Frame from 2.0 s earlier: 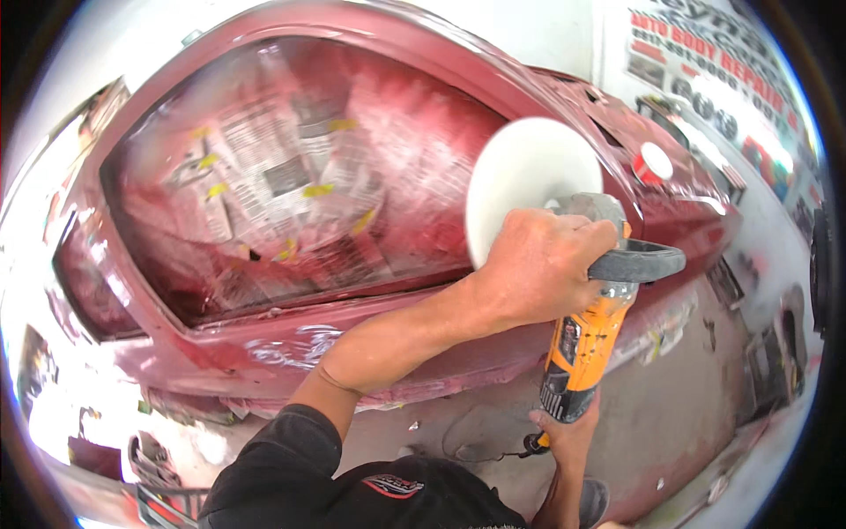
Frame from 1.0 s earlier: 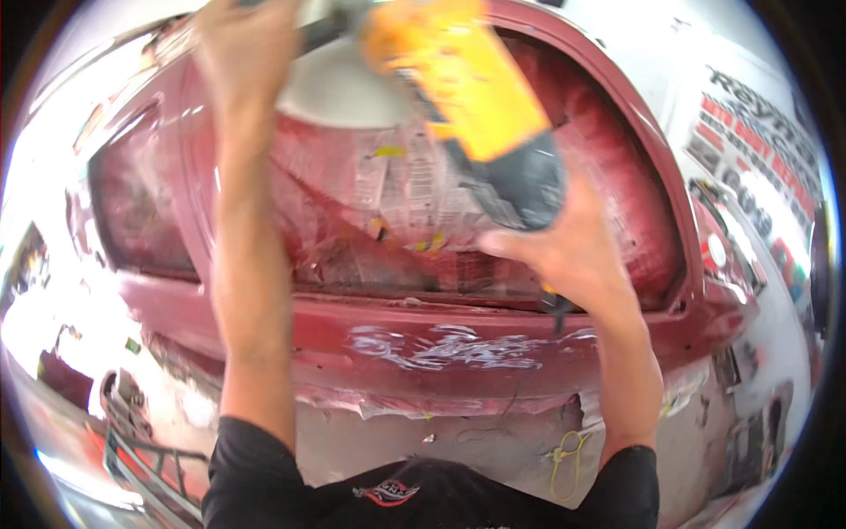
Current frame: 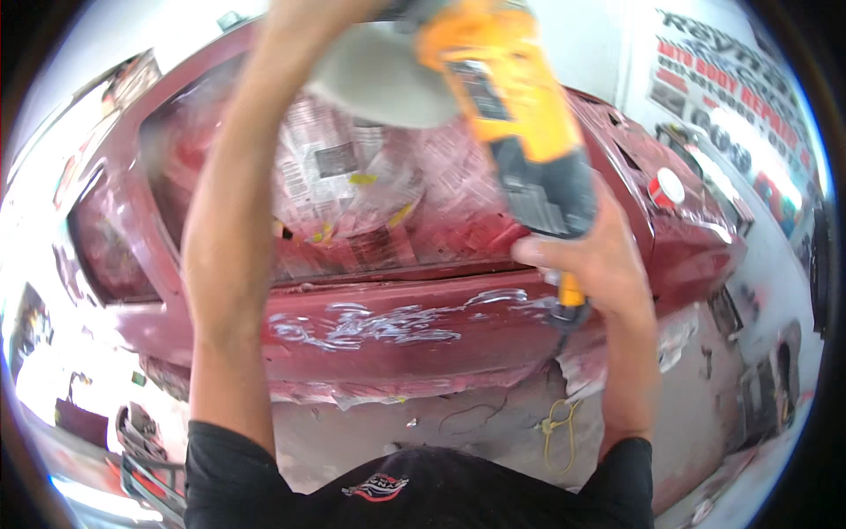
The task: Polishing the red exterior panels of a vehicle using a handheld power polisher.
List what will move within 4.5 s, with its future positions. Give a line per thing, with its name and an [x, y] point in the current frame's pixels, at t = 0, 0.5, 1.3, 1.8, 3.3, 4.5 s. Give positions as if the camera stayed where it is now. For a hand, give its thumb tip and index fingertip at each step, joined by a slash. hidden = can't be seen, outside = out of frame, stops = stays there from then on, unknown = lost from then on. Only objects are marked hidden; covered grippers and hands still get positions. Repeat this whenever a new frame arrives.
orange power polisher with white pad: [486, 60] [587, 33] outside [186, 44] [548, 64] [141, 148]
left hand: outside outside outside [91, 60]/[94, 58] outside [89, 133]/[91, 130]
right hand: [524, 249]/[548, 185] [690, 181]/[670, 131] outside [199, 42]/[217, 28] [570, 239]/[600, 189] [195, 224]/[220, 150]

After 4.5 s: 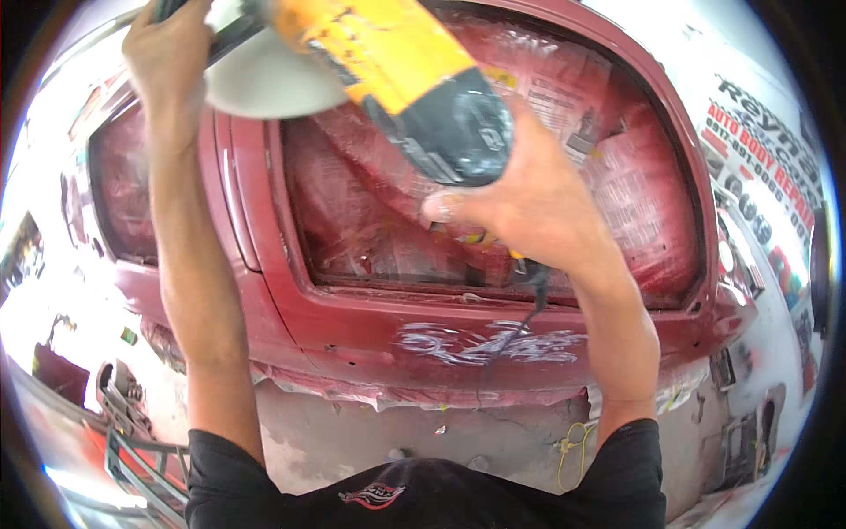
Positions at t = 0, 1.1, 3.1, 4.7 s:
orange power polisher with white pad: [350, 33] [704, 229] outside [236, 167]
left hand: outside [709, 151]/[702, 137] outside [166, 196]/[160, 194]
right hand: [441, 201]/[482, 109] [644, 359]/[682, 314] [649, 26]/outside [385, 284]/[395, 151]

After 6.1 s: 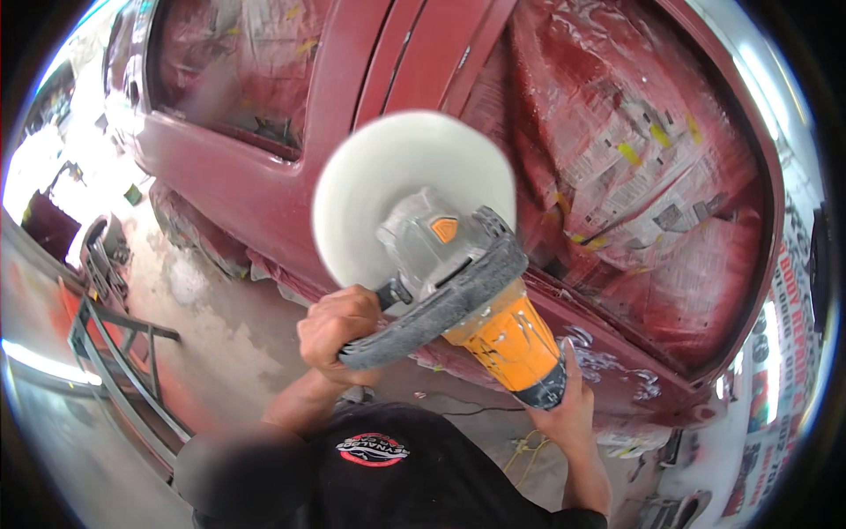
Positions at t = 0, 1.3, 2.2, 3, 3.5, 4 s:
orange power polisher with white pad: [476, 298] [690, 145] [606, 225] [720, 120] [725, 75] [626, 225]
left hand: [385, 330]/[368, 332] [613, 91]/[569, 88] [513, 247]/[478, 221] [637, 72]/[588, 79] [648, 1]/[600, 4] [533, 272]/[489, 255]
right hand: [523, 400]/[565, 341] [691, 325]/[758, 255] [640, 376]/[703, 299] [725, 355]/[800, 280] [733, 329]/[810, 261] [588, 400]/[677, 340]

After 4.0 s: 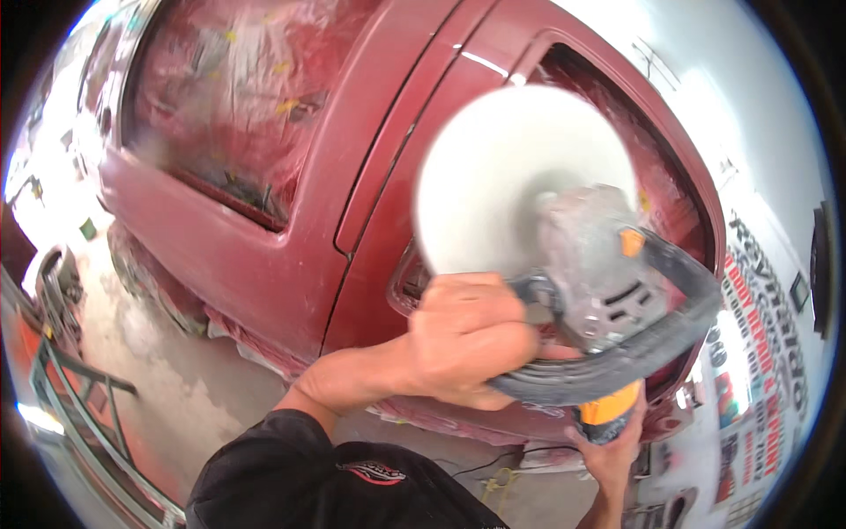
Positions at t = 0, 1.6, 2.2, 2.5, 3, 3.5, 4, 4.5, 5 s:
orange power polisher with white pad: [595, 298] [534, 96] [378, 333] [366, 371] [366, 341] [377, 368] [370, 375] [369, 371] [411, 282]
left hand: [537, 354]/[509, 348] outside [391, 382]/[346, 397] [375, 422]/[342, 426] [372, 408]/[329, 404] [374, 415]/[335, 414] [358, 419]/[323, 423] [335, 408]/[300, 414] [343, 324]/[299, 321]
right hand: [566, 434]/[637, 375] [433, 269]/[513, 199] [372, 421]/[414, 370] [367, 440]/[403, 394] [367, 420]/[416, 374] [390, 444]/[431, 394] [395, 453]/[430, 404] [404, 452]/[438, 400] [421, 408]/[482, 347]

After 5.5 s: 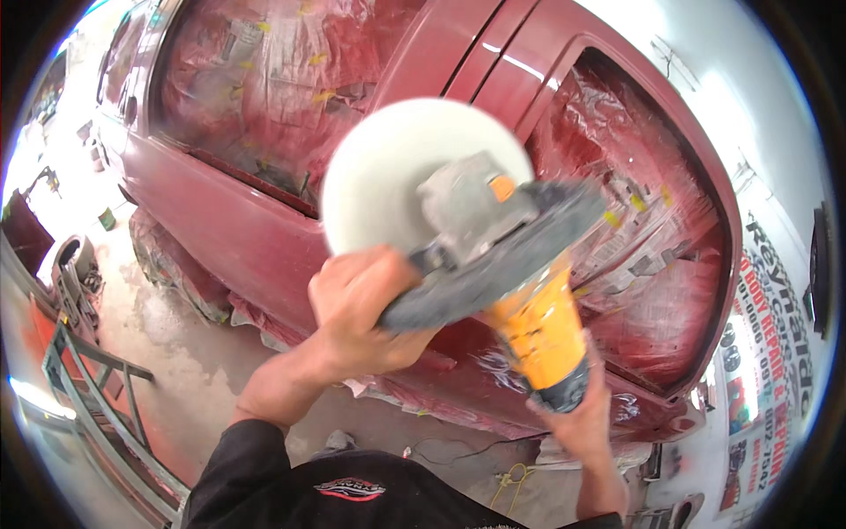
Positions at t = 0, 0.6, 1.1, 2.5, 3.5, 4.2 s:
orange power polisher with white pad: [505, 264] [611, 203] [516, 307] [739, 265] [648, 132] [731, 299]
left hand: [453, 295]/[419, 282] [575, 186]/[546, 162] [446, 337]/[424, 340] [763, 222]/[756, 203] [623, 8]/outside [759, 215]/[766, 199]
right hand: [533, 401]/[585, 332] [620, 360]/[665, 290] [566, 420]/[610, 347] [675, 361]/[705, 334] [607, 282]/[658, 225] [668, 379]/[697, 350]

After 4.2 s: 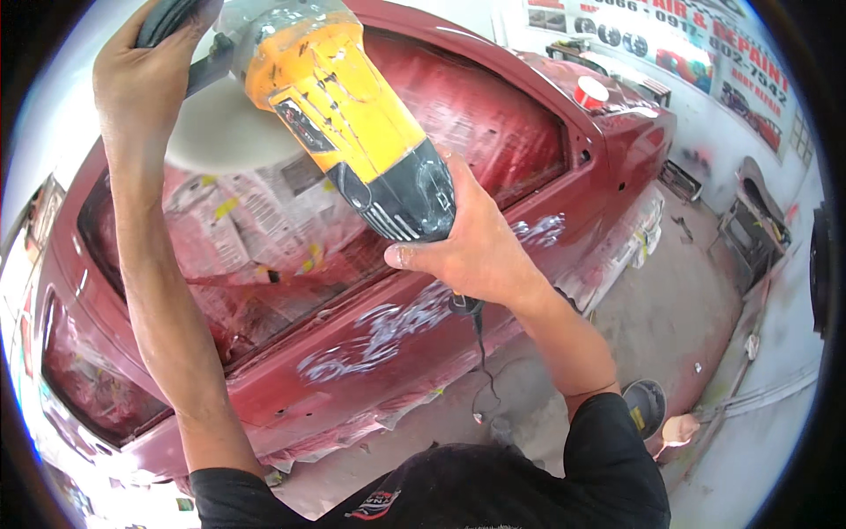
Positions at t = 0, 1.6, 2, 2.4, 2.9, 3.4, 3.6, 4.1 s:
orange power polisher with white pad: [307, 77] [287, 48] [453, 66] [602, 160] [621, 179] [510, 72] [456, 24] [616, 100]
left hand: [184, 25]/[178, 4] outside/[161, 0] outside [595, 129]/[593, 113] [635, 170]/[635, 159] [423, 8]/outside outside [606, 54]/[596, 37]
right hand: [397, 250]/[424, 146] [394, 196]/[417, 97] [495, 216]/[518, 136] [596, 268]/[614, 219] [618, 286]/[629, 250] [557, 207]/[558, 131] [535, 173]/[523, 95] [649, 205]/[638, 150]

